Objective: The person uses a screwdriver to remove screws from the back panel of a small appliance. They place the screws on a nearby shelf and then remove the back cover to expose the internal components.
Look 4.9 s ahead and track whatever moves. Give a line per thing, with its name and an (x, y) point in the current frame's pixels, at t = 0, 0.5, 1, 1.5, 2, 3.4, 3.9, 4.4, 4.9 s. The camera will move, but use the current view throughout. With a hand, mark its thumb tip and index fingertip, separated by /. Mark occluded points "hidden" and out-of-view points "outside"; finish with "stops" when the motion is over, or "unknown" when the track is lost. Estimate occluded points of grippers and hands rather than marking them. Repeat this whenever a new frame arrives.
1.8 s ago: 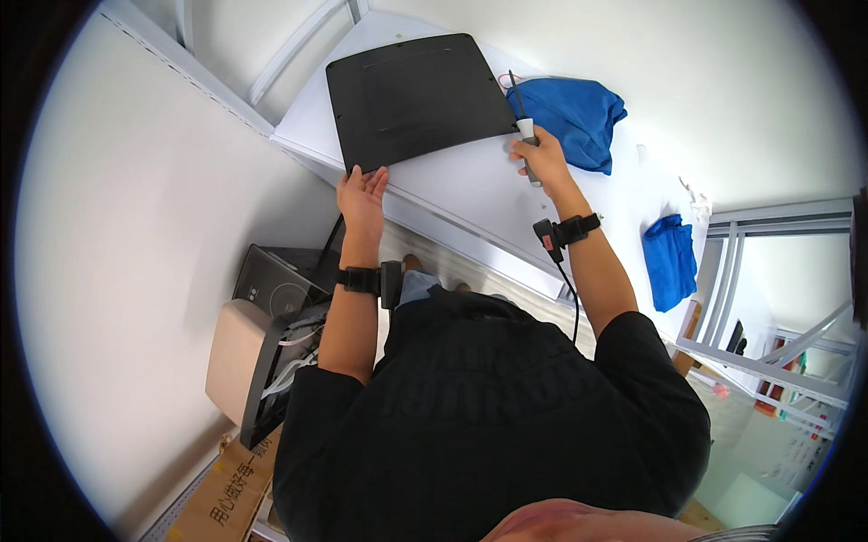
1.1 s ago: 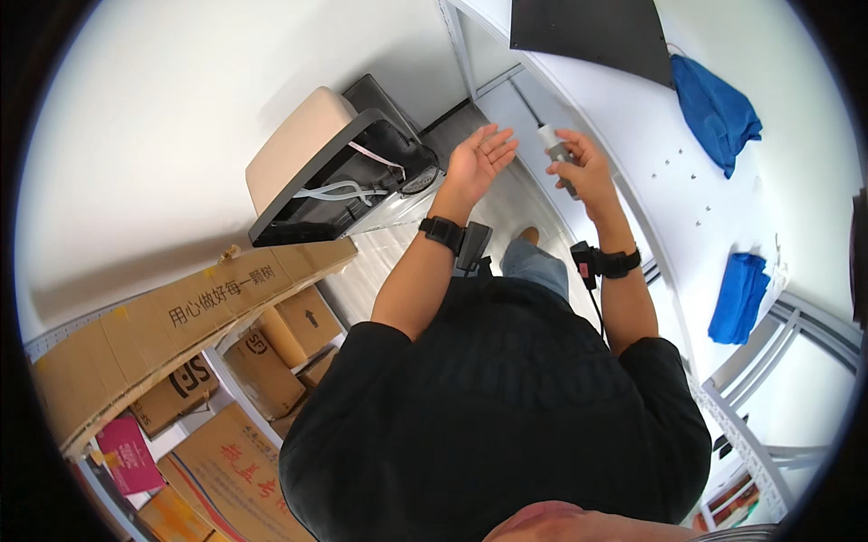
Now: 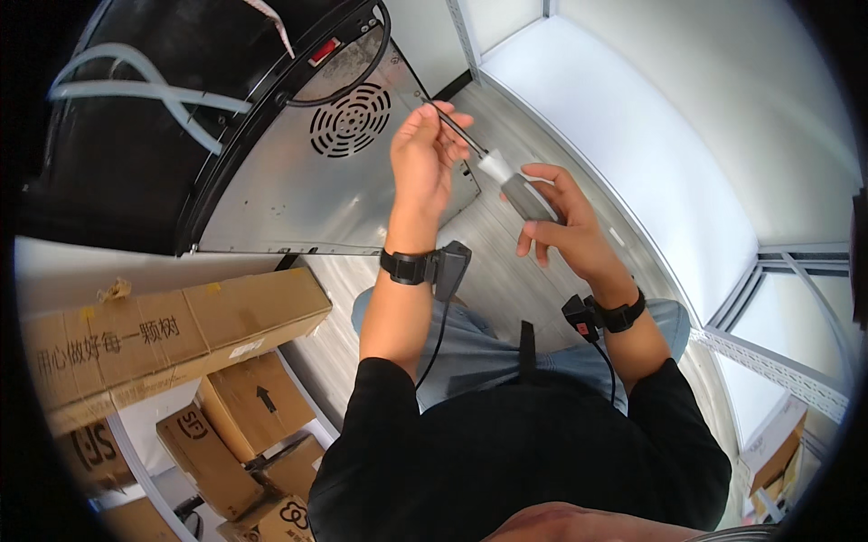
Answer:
gray and white screwdriver: (498, 168) (465, 133) (465, 129) (462, 123) (464, 116) (447, 145) (451, 143) (453, 143) (472, 154)
small dark screw: hidden hidden hidden hidden hidden (390, 61) (390, 61) (390, 61) (410, 71)
left hand: (426, 106)/(449, 107) (400, 79)/(418, 64) (403, 72)/(418, 60) (400, 71)/(412, 63) (415, 71)/(413, 70) (414, 73)/(416, 79) (414, 71)/(415, 76) (405, 77)/(408, 72) (413, 84)/(414, 72)
right hand: (529, 225)/(524, 175) (497, 193)/(502, 154) (495, 184)/(499, 148) (495, 178)/(499, 139) (513, 178)/(491, 136) (462, 191)/(456, 167) (466, 188)/(465, 162) (476, 186)/(470, 157) (495, 201)/(489, 166)

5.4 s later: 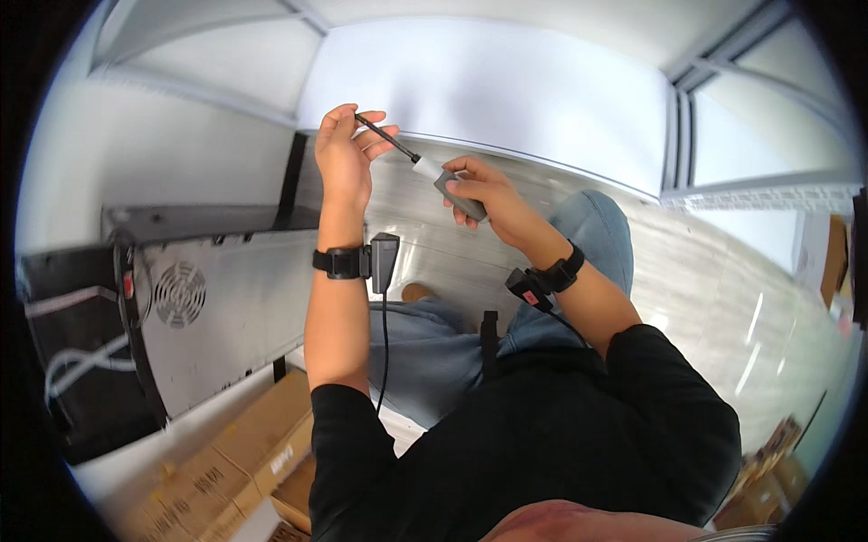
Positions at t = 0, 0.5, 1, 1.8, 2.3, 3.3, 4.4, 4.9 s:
gray and white screwdriver: (427, 168) (456, 154) (471, 157) (486, 158) (426, 141) (282, 188) (276, 182) (285, 191)
small dark screw: (355, 115) (415, 102) (445, 94) (479, 87) (479, 87) hidden hidden hidden
left hand: (348, 112)/(360, 108) (414, 97)/(421, 100) (445, 78)/(447, 82) (445, 84)/(444, 81) (371, 106)/(385, 104) (233, 175)/(240, 159) (233, 172)/(242, 161) (247, 169)/(248, 169)
right hand: (452, 183)/(443, 173) (466, 163)/(463, 166) (480, 167)/(478, 169) (491, 169)/(490, 169) (454, 148)/(439, 146) (304, 197)/(297, 186) (292, 188)/(287, 182) (311, 216)/(287, 183)

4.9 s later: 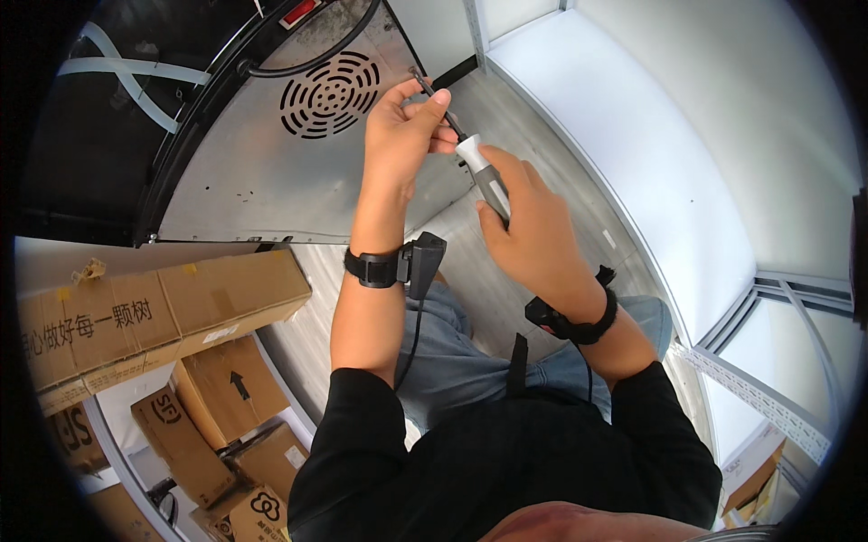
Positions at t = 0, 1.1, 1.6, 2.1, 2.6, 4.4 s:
right hand: (486, 205)/(491, 152) (494, 194)/(474, 173) (483, 204)/(479, 171) (475, 213)/(481, 176) (493, 200)/(482, 178) (472, 208)/(477, 167)

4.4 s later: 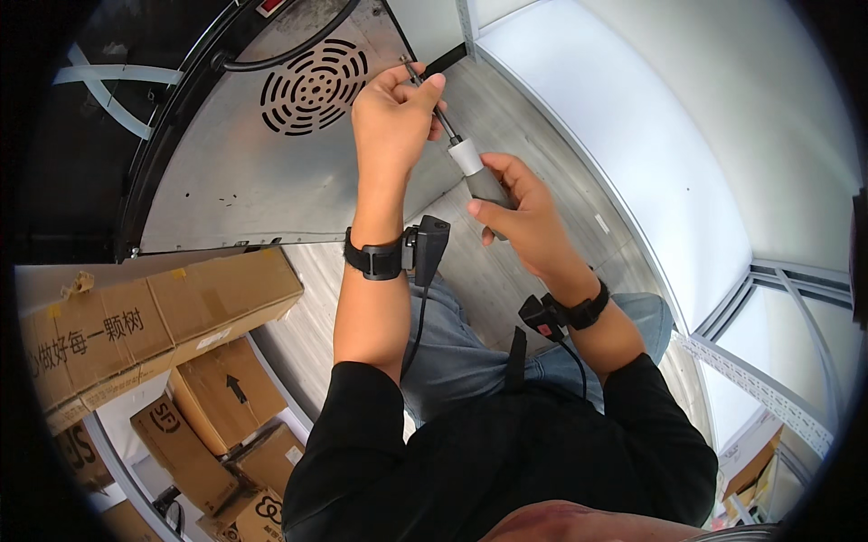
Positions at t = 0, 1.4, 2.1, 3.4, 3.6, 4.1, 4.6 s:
gray and white screwdriver: (465, 157) (577, 193) (638, 249) (505, 174) (490, 170) (497, 150) (503, 151)
small dark screw: (403, 58) (571, 109) hidden (699, 204) stops
left hand: (435, 77)/(426, 76) (543, 90)/(551, 94) (655, 171)/(653, 172) (460, 109)/(475, 106) (439, 107)/(456, 102) (452, 79)/(467, 73) (456, 80)/(472, 74)
right hand: (470, 204)/(474, 160) (580, 226)/(577, 197) (632, 264)/(634, 257) (532, 214)/(520, 182) (517, 207)/(506, 175) (523, 184)/(511, 158) (533, 184)/(518, 159)

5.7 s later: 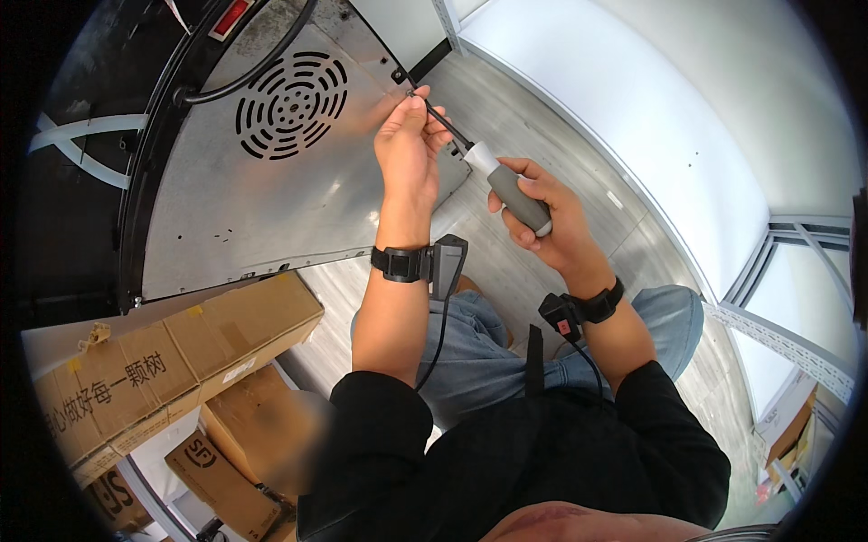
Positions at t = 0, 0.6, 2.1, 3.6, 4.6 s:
gray and white screwdriver: (481, 159) (477, 159) (471, 170) stops
right hand: (526, 177)/(497, 165) (504, 191)/(494, 161) (501, 201)/(480, 187) (507, 191)/(485, 176) (491, 194)/(473, 181)

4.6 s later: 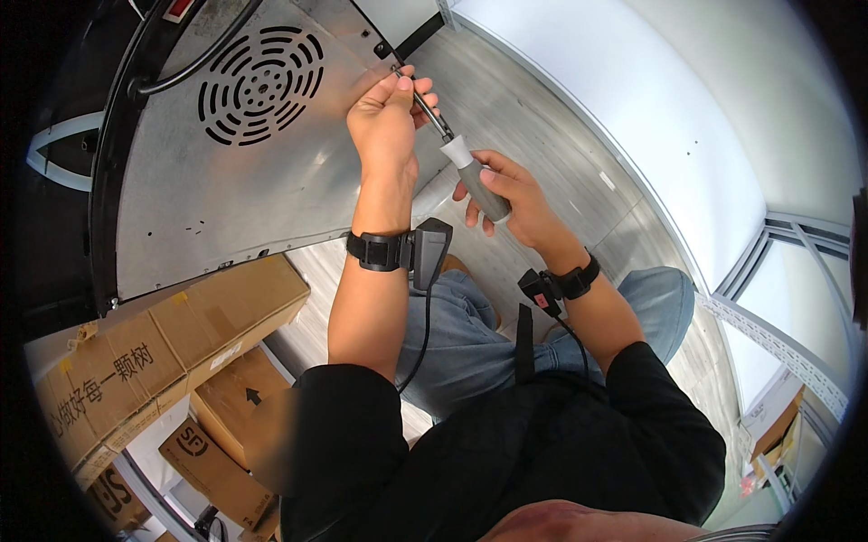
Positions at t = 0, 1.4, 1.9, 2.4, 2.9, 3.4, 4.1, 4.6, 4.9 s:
gray and white screwdriver: (457, 152) (510, 168) (607, 181) (638, 228) (629, 231) (627, 235) (628, 232) (636, 211) (605, 204)
small dark screw: (393, 68) (459, 80) (640, 117) hidden hidden hidden (744, 284) stops
left hand: (408, 75)/(415, 71) (441, 75)/(454, 74) (602, 92)/(608, 95) (653, 139)/(651, 141) (658, 135)/(656, 132) (661, 126)/(661, 125) (660, 125)/(659, 123) (645, 136)/(649, 140) (585, 129)/(595, 131)
right hand: (480, 176)/(462, 161) (523, 191)/(512, 167) (611, 203)/(604, 185) (635, 243)/(631, 233) (627, 246)/(624, 237) (625, 248)/(622, 239) (625, 245)/(622, 237) (633, 246)/(631, 219) (620, 245)/(617, 219)

